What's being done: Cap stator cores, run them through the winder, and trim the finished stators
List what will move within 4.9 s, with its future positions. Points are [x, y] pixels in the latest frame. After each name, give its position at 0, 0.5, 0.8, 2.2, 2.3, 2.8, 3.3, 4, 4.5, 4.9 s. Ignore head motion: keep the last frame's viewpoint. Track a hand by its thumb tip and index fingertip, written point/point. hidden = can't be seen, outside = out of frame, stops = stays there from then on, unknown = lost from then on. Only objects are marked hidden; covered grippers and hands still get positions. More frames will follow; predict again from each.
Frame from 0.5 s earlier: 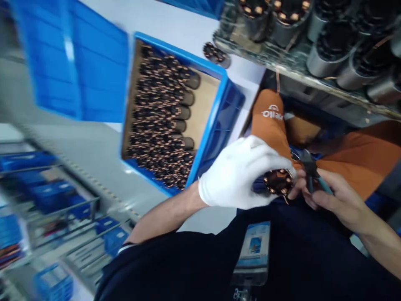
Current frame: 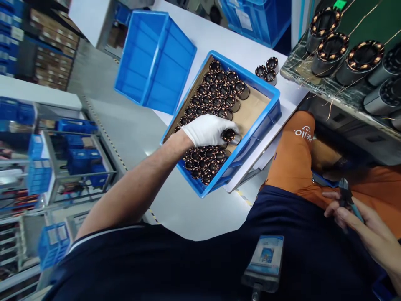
copper-wound stator: [231, 135] [226, 145] stops
copper-wound stator: hidden outside outside [351, 190] [356, 175] [369, 194] [365, 205] [370, 208] [366, 213] [365, 206]
teal-handled wire cutters: [347, 199] [339, 204] [333, 199] [385, 211] [366, 190] outside outside outside [398, 228] [400, 208]
right hand: [334, 208]/[327, 209] [325, 204]/[317, 205] [319, 208]/[309, 197] [364, 206]/[362, 190] [351, 191]/[346, 180] [358, 213]/[366, 184] outside/[385, 204] outside/[381, 199] [396, 233]/[378, 196] [359, 227]/[363, 203]

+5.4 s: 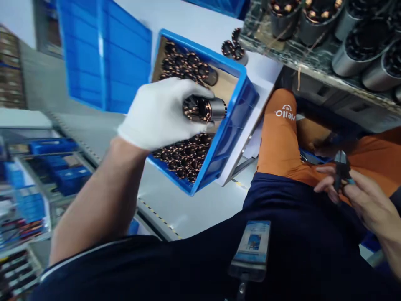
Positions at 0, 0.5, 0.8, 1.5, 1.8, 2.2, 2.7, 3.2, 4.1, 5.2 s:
copper-wound stator: [204, 109] [196, 122] [212, 126] stops
copper-wound stator: [284, 17] [284, 17] [284, 17] hidden [327, 156] [326, 168] [331, 166] [346, 169] [345, 176] [347, 180]
teal-handled wire cutters: [345, 172] [325, 172] [316, 171] [337, 176] [370, 177] [366, 184] [351, 154] [399, 185] [376, 196] [375, 195]
left hand: [218, 125]/[220, 102] [187, 126]/[202, 122] [212, 104]/[217, 85] unknown

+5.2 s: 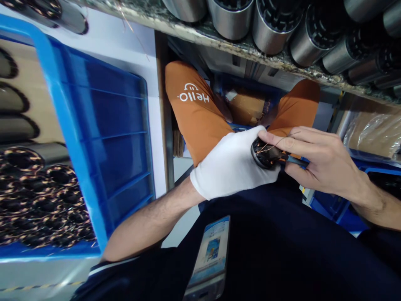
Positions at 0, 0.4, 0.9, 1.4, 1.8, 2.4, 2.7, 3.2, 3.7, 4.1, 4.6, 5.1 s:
copper-wound stator: [266, 151] [258, 153] [160, 143] [53, 133] [47, 146] [53, 150] stops
copper-wound stator: outside outside outside outside outside hidden hidden [221, 155] [234, 130] [257, 135] [248, 146] [261, 141]
teal-handled wire cutters: [286, 156] [277, 144] [248, 146] [254, 144] [257, 143] [269, 147] [273, 152] [275, 154] [257, 118] [297, 109] [289, 160] [286, 151]
left hand: [271, 161]/[264, 156] [270, 137]/[269, 149] unknown
right hand: [288, 157]/[258, 136] [261, 165]/[255, 132] [244, 163]/[241, 170] unknown

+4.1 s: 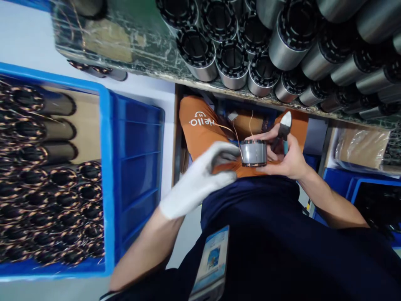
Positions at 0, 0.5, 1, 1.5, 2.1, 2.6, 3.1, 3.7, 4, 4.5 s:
copper-wound stator: [253, 153] [245, 161] [257, 157] [259, 157] [255, 154] [256, 170] [15, 114] [37, 136] [51, 143] [71, 154]
copper-wound stator: outside outside outside outside outside outside outside outside outside [186, 140]
teal-handled wire cutters: [283, 132] [279, 172] [278, 165] [281, 166] [273, 155] [263, 150] [257, 150] [254, 156] [249, 160] [257, 159]
left hand: [243, 175]/[239, 155] [267, 180]/[258, 160] [264, 168]/[253, 158] [265, 169]/[257, 159] [265, 166]/[260, 163] [256, 186]/[264, 160] [50, 134]/[41, 97] [51, 148]/[69, 121] [99, 2]/outside [226, 144]/[187, 114]
right hand: [252, 173]/[256, 142] [290, 170]/[258, 151] [284, 166]/[257, 143] [288, 167]/[263, 142] [272, 160]/[253, 149] [255, 172]/[254, 170] [254, 161]/[249, 165] [245, 166]/[242, 159] [239, 171]/[235, 158] [260, 173]/[242, 148]

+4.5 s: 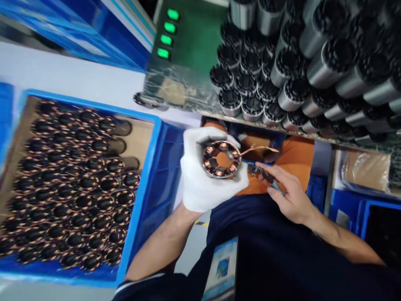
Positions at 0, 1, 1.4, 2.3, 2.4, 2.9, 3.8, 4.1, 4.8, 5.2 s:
copper-wound stator: [222, 159] [248, 173] [257, 174] [258, 172] [261, 172] [270, 177] [179, 186] [121, 144] outside hidden
teal-handled wire cutters: [266, 176] [257, 160] [281, 159] [281, 178] [283, 180] [284, 183] [258, 179] [261, 180] [144, 199] [74, 215]
left hand: [245, 162]/[225, 143] [260, 175]/[256, 164] [256, 194]/[260, 179] [273, 185]/[264, 172] [270, 179]/[262, 170] [269, 184]/[266, 175] [201, 190]/[197, 164] [132, 150]/[127, 133] outside outside
right hand: [268, 188]/[254, 166] [255, 165]/[249, 173] [258, 188]/[258, 165] [291, 183]/[267, 166] [288, 183]/[266, 164] [284, 182]/[265, 166] [259, 190]/[250, 195] [254, 191]/[257, 193] [168, 212]/[120, 189] [103, 229]/[89, 220]

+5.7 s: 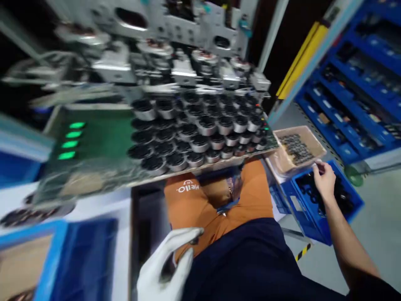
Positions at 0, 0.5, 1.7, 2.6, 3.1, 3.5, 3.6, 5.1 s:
bare steel stator cores: hidden hidden [307, 155] [287, 173] [269, 189] [273, 185] [273, 185] hidden
black plastic end caps: hidden [293, 187] [308, 192] [289, 198] [290, 191] [292, 188] [292, 188] [276, 190]
left hand: [186, 247]/[197, 238] [279, 188]/[277, 187] [311, 155]/[311, 157] unknown
right hand: [307, 166]/[309, 162] [291, 190]/[293, 185] [307, 181]/[309, 185] [279, 200]/[278, 191] [273, 197]/[281, 180] [276, 192]/[281, 179] [277, 192]/[282, 179] [258, 197]/[268, 179]

